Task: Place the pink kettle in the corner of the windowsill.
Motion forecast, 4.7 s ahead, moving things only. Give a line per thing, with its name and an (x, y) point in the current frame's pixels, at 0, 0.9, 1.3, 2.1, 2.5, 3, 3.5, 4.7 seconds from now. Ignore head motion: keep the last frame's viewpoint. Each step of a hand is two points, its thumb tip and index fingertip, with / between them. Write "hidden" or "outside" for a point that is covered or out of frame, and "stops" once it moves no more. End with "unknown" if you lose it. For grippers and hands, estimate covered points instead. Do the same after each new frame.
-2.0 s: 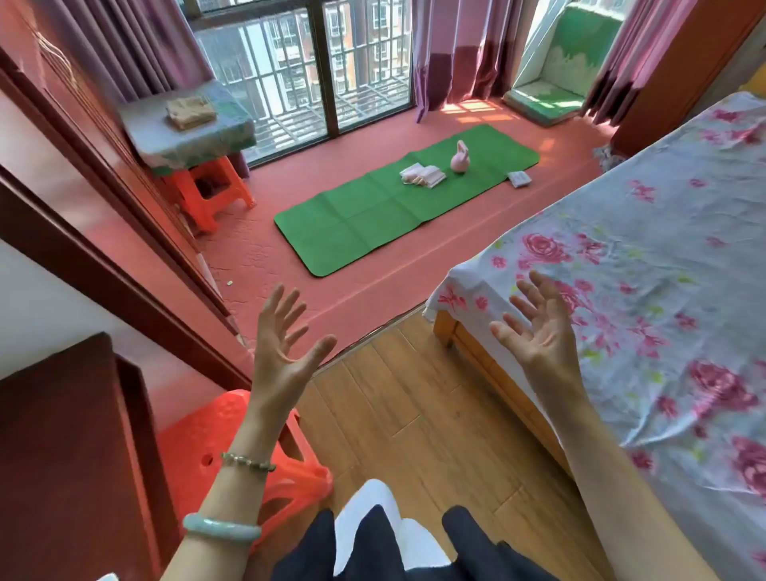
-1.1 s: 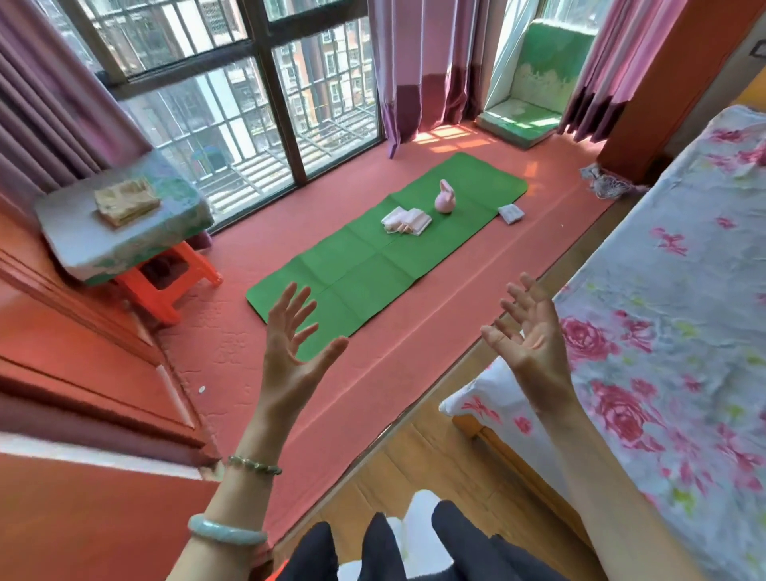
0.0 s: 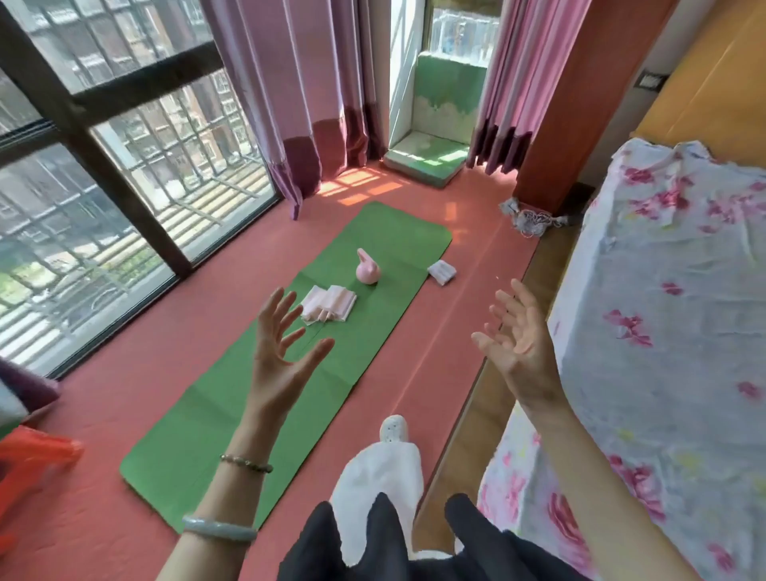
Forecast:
pink kettlebell: (367, 270) (367, 270) (367, 270) (367, 270) (367, 270) (367, 270) (368, 268) (385, 167)
left hand: (335, 341)/(288, 286) (396, 159)/(364, 132) (432, 128)/(399, 112) (401, 118)/(372, 109) (380, 146)/(357, 138) (375, 222)/(356, 222) (378, 259)/(369, 262) (384, 150)/(383, 149)
right hand: (473, 334)/(506, 280) (478, 158)/(495, 126) (489, 119)/(493, 92) (434, 103)/(427, 83) (401, 125)/(390, 110) (381, 195)/(367, 192) (367, 248)/(357, 251) (395, 139)/(391, 141)

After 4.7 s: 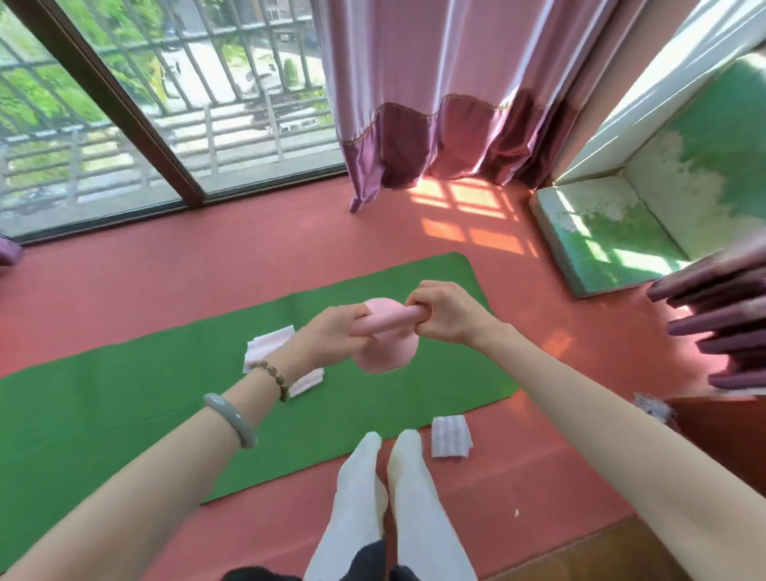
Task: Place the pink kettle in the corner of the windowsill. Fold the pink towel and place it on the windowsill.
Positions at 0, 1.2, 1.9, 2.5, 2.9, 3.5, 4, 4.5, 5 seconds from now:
pink kettlebell: (387, 334) outside outside outside (720, 117) (643, 170) (632, 180) stops
left hand: (369, 340)/(369, 335) outside outside outside (723, 97)/(729, 96) (640, 154)/(644, 154) (633, 168)/(631, 167) (693, 120)/(687, 107) outside
right hand: (421, 325)/(413, 317) outside outside outside outside/(759, 103) (673, 163)/(666, 163) (660, 174)/(653, 174) (725, 123)/(723, 110) outside

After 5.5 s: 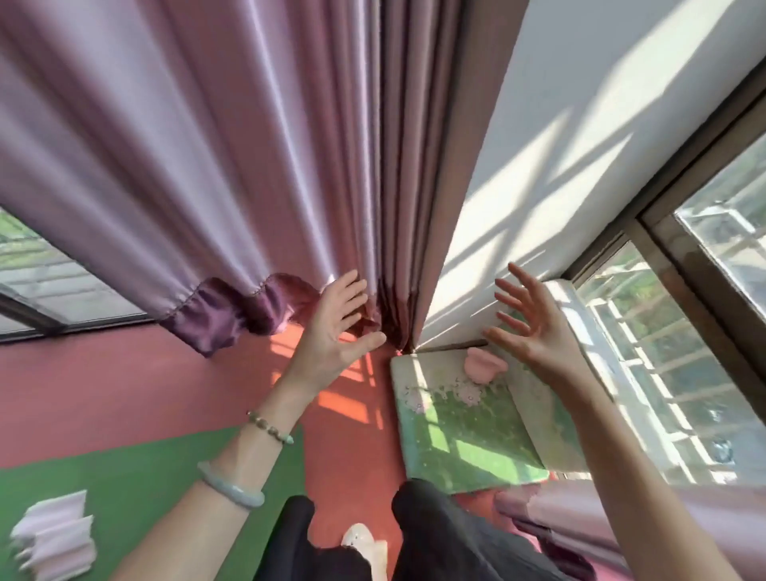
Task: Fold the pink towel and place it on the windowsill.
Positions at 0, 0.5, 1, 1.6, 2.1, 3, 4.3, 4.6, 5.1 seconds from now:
left hand: (388, 340)/(362, 275) (211, 389)/(140, 337) (66, 469)/outside outside outside outside outside outside (26, 529)/(47, 540)
right hand: (476, 328)/(503, 264) (315, 338)/(308, 261) (163, 370)/(121, 301) outside outside outside outside outside outside

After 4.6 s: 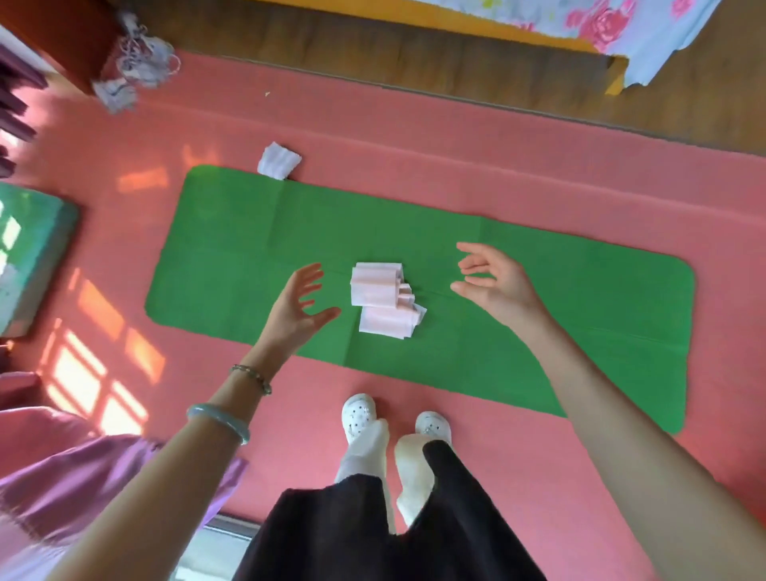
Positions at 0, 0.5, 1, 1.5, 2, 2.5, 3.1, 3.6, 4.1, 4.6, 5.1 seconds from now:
long pale pink towel: (385, 300) (385, 300) (382, 301) (380, 298) (362, 252) (327, 150) (407, 220) (419, 191) (356, 142) (435, 92) (480, 69)
left hand: (340, 314)/(321, 269) (355, 303)/(341, 287) (362, 295)/(348, 289) (349, 279)/(344, 280) (283, 172)/(271, 184) unknown
right hand: (452, 288)/(455, 249) (400, 297)/(397, 282) (395, 296)/(394, 290) (391, 271)/(391, 271) (414, 153)/(415, 156) unknown

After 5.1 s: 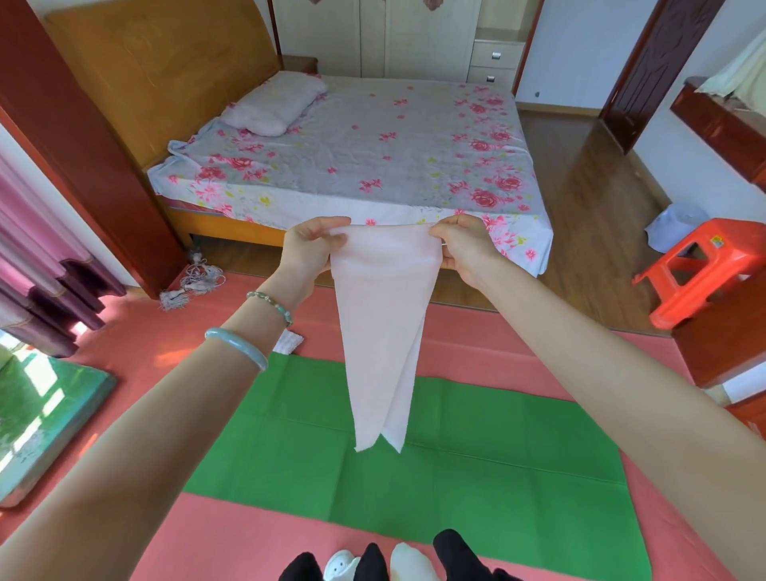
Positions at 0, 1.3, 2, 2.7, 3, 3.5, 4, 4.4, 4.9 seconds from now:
long pale pink towel: (383, 323) (393, 315) (391, 327) (379, 325) (374, 315) (379, 312) (380, 316) (372, 320) (349, 317)
left hand: (344, 240)/(350, 223) (354, 216)/(360, 201) (356, 238)/(360, 221) (348, 227)/(350, 216) (343, 221)/(343, 210) (341, 210)/(342, 205) (341, 214)/(343, 208) (335, 215)/(333, 209) (303, 216)/(304, 217)
right hand: (432, 232)/(434, 228) (442, 223)/(448, 215) (444, 245)/(439, 217) (435, 239)/(431, 224) (428, 233)/(425, 216) (427, 216)/(429, 208) (426, 218)/(428, 208) (422, 221)/(420, 215) (392, 219)/(387, 219)

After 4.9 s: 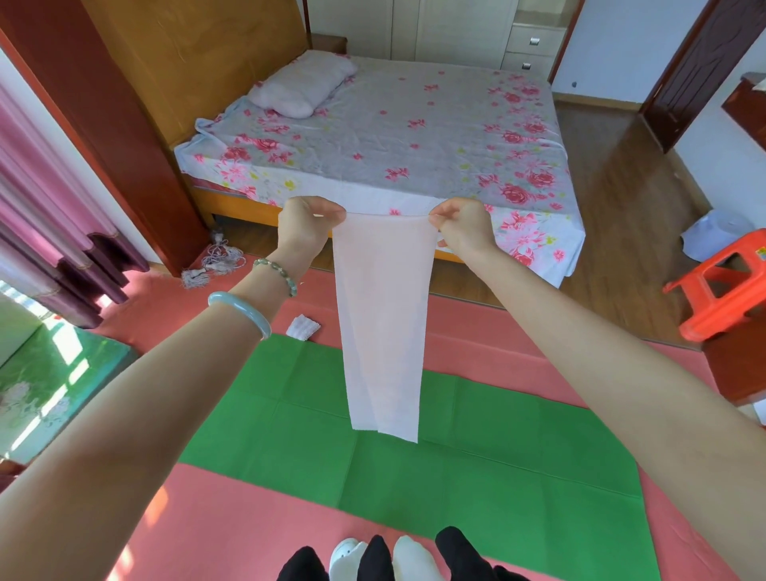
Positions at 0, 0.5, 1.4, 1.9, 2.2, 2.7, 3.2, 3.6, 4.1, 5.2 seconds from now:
long pale pink towel: (383, 317) (357, 294) (360, 276) (397, 352) (402, 364) (421, 335) (494, 290) (524, 311) (494, 353) (530, 316)
left hand: (341, 210)/(342, 210) (334, 194)/(340, 200) (336, 323)/(330, 325) (388, 313)/(379, 327) (397, 318)/(383, 331) (380, 341)/(377, 335) (410, 360)/(397, 321) (441, 390)/(446, 378) (436, 326)/(435, 336) (350, 362)/(355, 354)
right hand: (434, 217)/(429, 217) (420, 205)/(413, 204) (351, 157)/(350, 164) (381, 306)/(383, 285) (396, 335)/(378, 277) (408, 277)/(436, 272) (512, 204)/(527, 212) (561, 228)/(573, 237) (547, 299)/(565, 299) (551, 286)/(572, 286)

